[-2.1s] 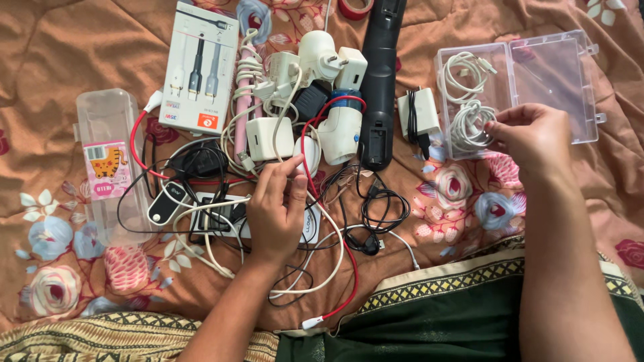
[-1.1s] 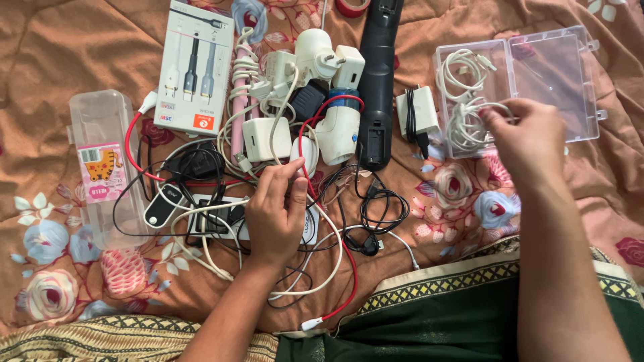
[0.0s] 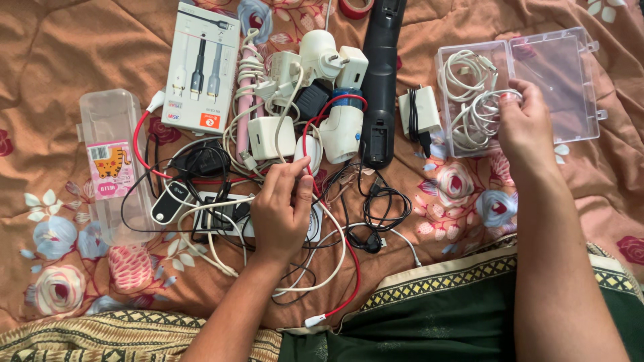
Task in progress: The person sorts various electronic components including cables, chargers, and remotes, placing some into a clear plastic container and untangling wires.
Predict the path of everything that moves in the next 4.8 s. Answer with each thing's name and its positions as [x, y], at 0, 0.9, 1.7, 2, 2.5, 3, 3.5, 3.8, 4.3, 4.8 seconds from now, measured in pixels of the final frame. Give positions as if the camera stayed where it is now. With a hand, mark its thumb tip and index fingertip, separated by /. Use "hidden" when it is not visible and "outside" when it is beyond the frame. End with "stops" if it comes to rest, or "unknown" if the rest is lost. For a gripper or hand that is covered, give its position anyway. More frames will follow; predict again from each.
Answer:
coiled white charging cable: [493, 111] [328, 209] [483, 142] [508, 101] [495, 95] [496, 103] [494, 91] [488, 82] [496, 89] [490, 96]
clear plastic hinged box: [517, 93] [517, 93] [517, 93] [517, 93] [517, 93] [517, 93] [517, 93] [517, 93] [508, 86] [485, 83]
left hand: [307, 174]/[307, 159] [334, 199]/[318, 157] [462, 136]/[461, 114] [499, 95]/[495, 76] [480, 91]/[474, 70] [482, 103]/[477, 91] [490, 113]/[473, 86] [478, 105]/[477, 83] [492, 107]/[478, 99] [487, 115]/[471, 113]
right hand: [503, 95]/[506, 83] [333, 201]/[324, 168] [500, 127]/[488, 110] [518, 83]/[505, 78] [508, 85]/[503, 80] [509, 93]/[514, 86] [505, 92]/[508, 82] [484, 110]/[495, 87] [585, 119]/[625, 106] [542, 75]/[539, 70]

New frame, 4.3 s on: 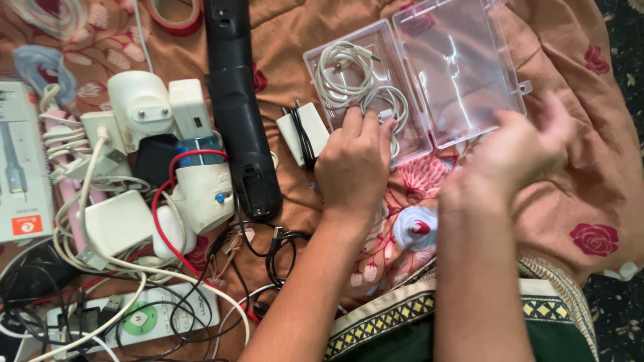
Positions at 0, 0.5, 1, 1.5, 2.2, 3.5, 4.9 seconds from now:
coiled white charging cable: [386, 109] [384, 116] [374, 117] [355, 127] [355, 127] [393, 75] outside
clear plastic hinged box: [413, 85] [371, 102] [359, 93] [359, 104] [369, 109] [384, 79] [122, 332]
left hand: [393, 124]/[375, 117] [391, 133]/[373, 133] [354, 129]/[356, 125] [308, 121]/[315, 100] [335, 103]/[309, 59] [351, 112]/[314, 56] outside
right hand: [503, 117]/[547, 90] [428, 91]/[431, 75] [355, 130]/[362, 84] [345, 139]/[356, 96] [337, 161]/[343, 115] [425, 122]/[440, 61] outside/[177, 347]

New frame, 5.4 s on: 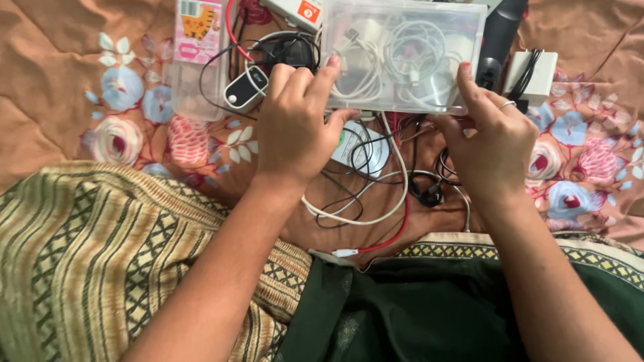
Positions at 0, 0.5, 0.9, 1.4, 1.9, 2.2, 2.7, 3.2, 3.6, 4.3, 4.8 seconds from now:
coiled white charging cable: [415, 50] [416, 30] [417, 24] [419, 40] [426, 30] [428, 32] [430, 35] [430, 38] [429, 40] [430, 42] [429, 45]
left hand: [350, 111]/[336, 61] [368, 112]/[330, 45] [361, 115]/[337, 12] [356, 113]/[344, 16] [359, 115]/[342, 16] [361, 102]/[342, 17] [358, 105]/[344, 19] [364, 105]/[350, 19] [367, 103]/[354, 19] [363, 111]/[332, 9] [365, 110]/[323, 14]
right hand: [433, 117]/[459, 67] [442, 109]/[468, 57] [437, 117]/[472, 57] [434, 136]/[466, 49] [458, 117]/[501, 31] [473, 101]/[472, 48] [458, 111]/[474, 49] [454, 108]/[475, 50] [452, 106]/[480, 52] [484, 78]/[463, 69] [480, 82]/[462, 92]

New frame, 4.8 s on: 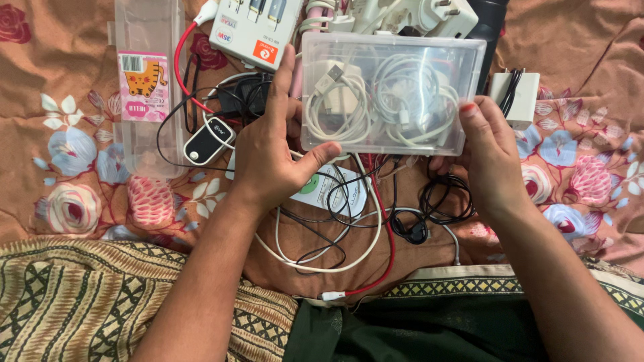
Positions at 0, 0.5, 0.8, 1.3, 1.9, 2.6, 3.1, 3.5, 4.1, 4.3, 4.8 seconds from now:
coiled white charging cable: [406, 86] [410, 77] [412, 78] [411, 80] [417, 75] [421, 77] [418, 84] hidden hidden hidden [641, 77]
clear plastic hinged box: [390, 94] [395, 85] [397, 83] [396, 86] [399, 80] [403, 74] [401, 78] [576, 63] [600, 77] [600, 73] [636, 64]
left hand: [341, 149]/[281, 48] [347, 144]/[296, 48] [333, 122]/[293, 47] [332, 119]/[295, 50] [334, 113]/[293, 51] [338, 106]/[299, 42] [324, 106]/[294, 54] [314, 111]/[297, 53] [340, 121]/[320, 67] [345, 129]/[344, 73] [336, 141]/[346, 78]
right hand: [469, 106]/[451, 113] [478, 99]/[459, 105] [477, 100]/[458, 106] [476, 103]/[458, 110] [479, 95]/[466, 91] [481, 98]/[467, 89] [479, 112]/[466, 103] [605, 104]/[586, 97] [619, 109]/[598, 103] [611, 109]/[605, 106] [384, 167]/[376, 112]

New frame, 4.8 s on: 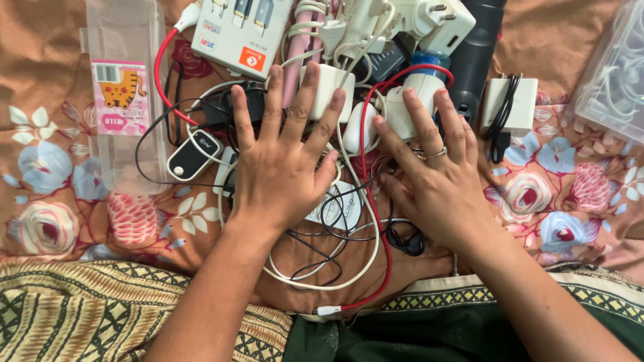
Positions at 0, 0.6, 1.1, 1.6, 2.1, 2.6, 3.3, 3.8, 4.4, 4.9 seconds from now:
white earbuds case: [361, 128] [361, 128] [361, 128] [374, 130] [394, 126] [383, 145] [363, 149] [361, 148] [364, 153] [576, 100]
left hand: [335, 152]/[344, 90] [335, 158]/[347, 92] [336, 159]/[350, 97] [335, 161]/[349, 99] [345, 158]/[336, 111] [367, 191]/[346, 98] [365, 192]/[347, 123] [362, 183]/[347, 124] [366, 200]/[347, 118] [365, 197]/[344, 122]
right hand: [383, 178]/[375, 123] [385, 155]/[356, 113] [378, 172]/[370, 142] [388, 177]/[369, 141] [416, 136]/[410, 132] [413, 156]/[398, 149] [395, 143]/[373, 137] [354, 179]/[379, 115] [352, 170]/[378, 119] [579, 99]/[619, 78]

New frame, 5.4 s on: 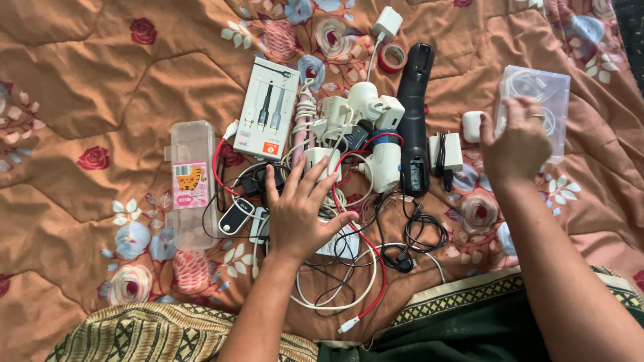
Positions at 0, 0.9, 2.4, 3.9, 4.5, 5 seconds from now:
clear plastic hinged box: [533, 109] [521, 119] stops
short black remote control: [414, 147] [414, 147] [433, 118] [453, 124] stops
long black remote control: [416, 74] [416, 74] [416, 74] [410, 86] [582, 117] [474, 163]
left hand: [359, 217]/[335, 174] [353, 212]/[334, 176] [342, 207]/[332, 178] [340, 206]/[330, 179] stops
right hand: [482, 119]/[509, 99] [442, 180]/[449, 152] [453, 149]/[449, 143] [396, 133]/[396, 90] outside/[640, 64] [464, 163]/[502, 131]

